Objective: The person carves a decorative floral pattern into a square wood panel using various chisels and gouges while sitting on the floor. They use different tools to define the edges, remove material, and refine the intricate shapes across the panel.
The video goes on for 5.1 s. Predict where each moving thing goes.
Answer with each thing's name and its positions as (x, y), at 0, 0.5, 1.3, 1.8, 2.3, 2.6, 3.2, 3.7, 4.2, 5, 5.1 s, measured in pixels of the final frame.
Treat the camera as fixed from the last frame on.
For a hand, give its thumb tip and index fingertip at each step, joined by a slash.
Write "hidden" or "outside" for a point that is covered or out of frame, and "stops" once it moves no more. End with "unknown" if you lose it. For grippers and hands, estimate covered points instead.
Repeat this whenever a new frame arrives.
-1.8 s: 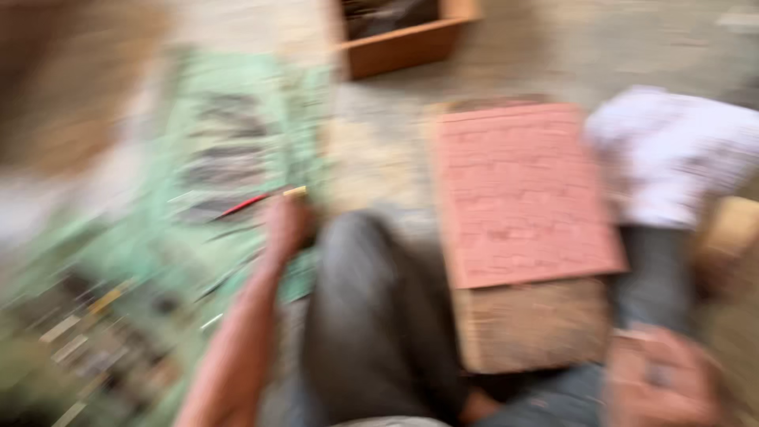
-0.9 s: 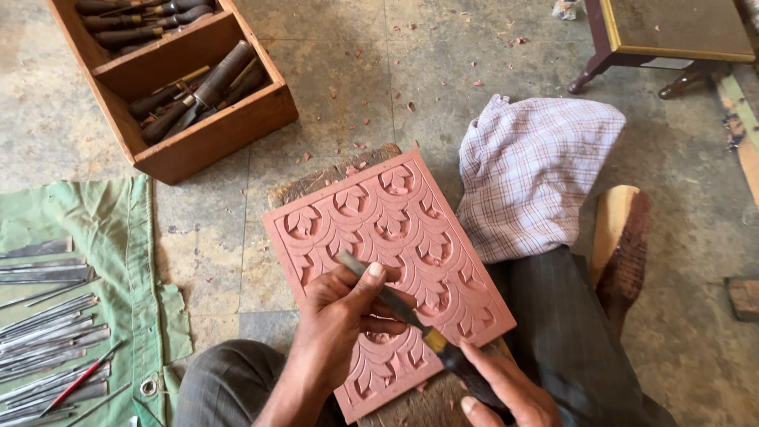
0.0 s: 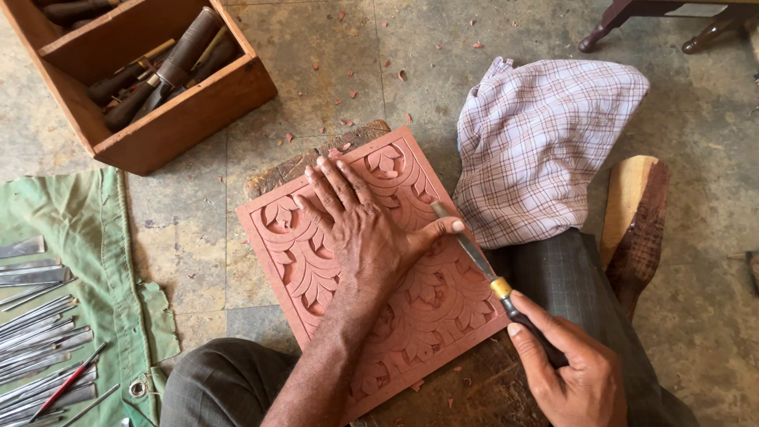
black-handled chisel with brass ferrule: (500, 287) (497, 283) (500, 275) (489, 263) (501, 269) (499, 265) (496, 262) (485, 253) (492, 256) (474, 234) (486, 247)
left hand: (457, 229)/(334, 163) (455, 223)/(334, 161) (452, 222)/(332, 162) (449, 215)/(331, 161) (451, 220)/(329, 160) (450, 217)/(329, 159) (445, 215)/(329, 155) (444, 208)/(329, 155) stops
right hand: (517, 328)/(520, 292) (512, 323)/(513, 294) (521, 314)/(518, 288) (507, 303)/(509, 270) (520, 305)/(519, 280) (519, 301)/(517, 272) (513, 294)/(516, 268) (503, 287)/(506, 256) (512, 290)/(514, 261) (493, 268)/(498, 241) (502, 275)/(507, 248)

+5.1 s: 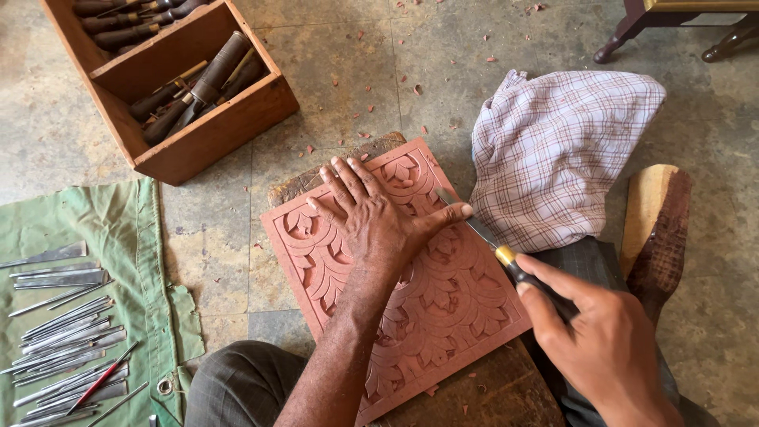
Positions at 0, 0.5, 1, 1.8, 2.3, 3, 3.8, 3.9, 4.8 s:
black-handled chisel with brass ferrule: (505, 255) (502, 248) (487, 233) (486, 224) (480, 216) (478, 211) (486, 224) (481, 219) (469, 211)
left hand: (464, 215)/(349, 163) (463, 213)/(350, 164) (455, 198)/(348, 162) (457, 199)/(347, 162) (454, 191)/(347, 161) (452, 187)/(348, 161) (458, 200)/(346, 161) (454, 194)/(346, 162) (450, 189)/(349, 161)
right hand: (522, 283)/(527, 256) (517, 276)/(522, 249) (505, 261)/(505, 236) (507, 252)/(505, 226) (500, 245)/(499, 221) (494, 237)/(493, 215) (502, 251)/(502, 226) (497, 247)/(496, 221) (490, 241)/(490, 217)

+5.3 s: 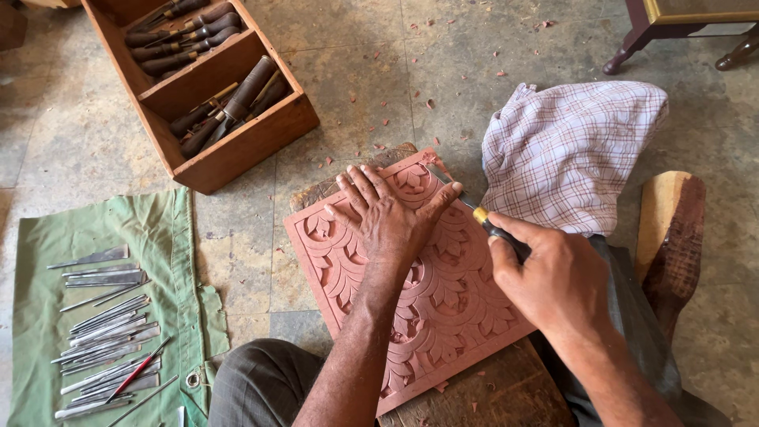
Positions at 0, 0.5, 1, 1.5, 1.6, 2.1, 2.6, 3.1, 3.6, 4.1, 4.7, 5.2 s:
black-handled chisel with brass ferrule: (480, 215) (479, 214) (481, 212) (472, 207) (472, 207) (478, 214) (484, 219) (470, 211) (471, 212) (466, 209) (498, 233) (486, 216)
left hand: (459, 194)/(363, 169) (458, 194)/(363, 167) (459, 193)/(365, 168) (451, 186)/(359, 167) (451, 188)/(360, 166) (456, 194)/(365, 167) (458, 199)/(366, 167) (454, 192)/(365, 167) (453, 192)/(365, 168) (440, 182)/(365, 166) (393, 145)/(320, 122) (458, 192)/(361, 163)
right hand: (496, 242)/(496, 219) (497, 241)/(496, 219) (497, 239)/(496, 218) (486, 230)/(486, 209) (488, 232)/(488, 210) (491, 240)/(491, 215) (499, 246)/(501, 222) (489, 239)/(489, 215) (486, 237)/(487, 214) (479, 235)/(483, 212) (514, 266)/(519, 240) (497, 238)/(504, 221)

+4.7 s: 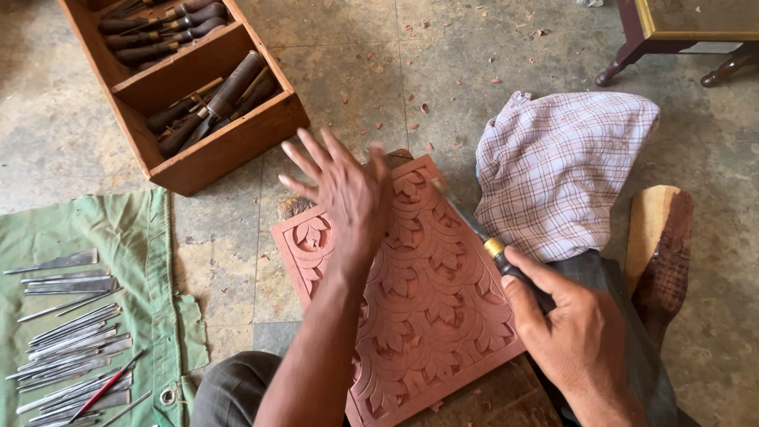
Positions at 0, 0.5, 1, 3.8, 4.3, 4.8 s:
black-handled chisel with brass ferrule: (495, 247) (482, 230) (479, 229) (408, 96) (416, 100) (416, 101)
left hand: (387, 152)/(314, 126) (453, 203)/(354, 170) (451, 198)/(352, 167) (425, 140)/(410, 113) (426, 141)/(413, 122) (430, 141)/(414, 125)
right hand: (510, 280)/(515, 254) (494, 253)/(501, 235) (492, 255)/(499, 235) (485, 52)/outside unknown

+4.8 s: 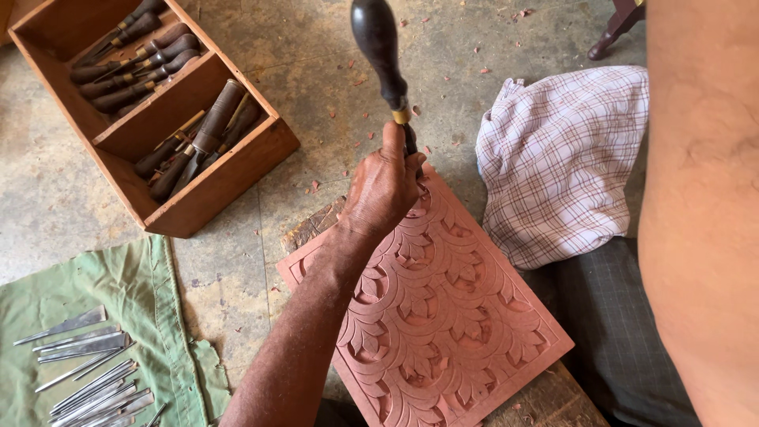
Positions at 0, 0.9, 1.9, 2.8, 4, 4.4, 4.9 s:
black-handled chisel with brass ferrule: (401, 115) (421, 118) (597, 281) (550, 302) (525, 286) (538, 292) (533, 291)
left hand: (422, 155)/(402, 141) (427, 156)/(413, 145) (493, 297)/(470, 274) (488, 255)/(358, 207) (475, 243)/(356, 208) (478, 250)/(358, 208) (479, 248)/(359, 206)
right hand: (345, 11)/(377, 12) (313, 3)/(351, 52) (624, 338)/(616, 300) (582, 336)/(575, 305) (546, 317)/(543, 292) (560, 324)/(563, 303) (556, 323)/(554, 298)

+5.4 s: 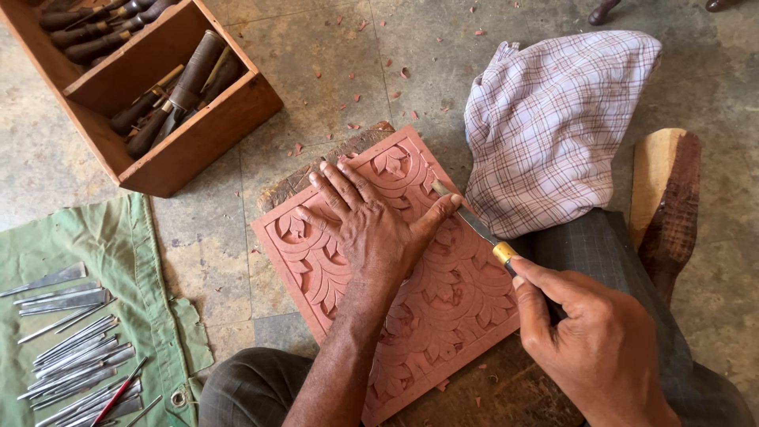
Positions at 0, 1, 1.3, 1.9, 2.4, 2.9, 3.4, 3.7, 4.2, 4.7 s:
carved pink wood panel: (394, 272) (394, 272) (394, 272) (394, 272) (394, 272) (345, 298) (383, 262) (378, 270) (387, 230) outside
black-handled chisel with brass ferrule: (503, 251) (492, 243) (491, 241) (585, 225) (594, 279) (530, 326) (540, 294) (541, 317) (514, 318) outside
left hand: (450, 206)/(337, 168) (450, 207)/(339, 168) (450, 205)/(339, 170) (469, 223)/(373, 160) (509, 348)/(497, 344) (314, 398)/(241, 383) (353, 357)/(322, 332) (344, 360)/(325, 339) (332, 287)/(299, 270) unknown
right hand: (521, 284)/(523, 264) (509, 273)/(509, 253) (506, 269)/(503, 245) (603, 267)/(610, 237) (613, 321)/(623, 289) (516, 362)/(507, 352) (516, 321)/(531, 337) (513, 339)/(527, 348) (496, 348)/(499, 358) outside

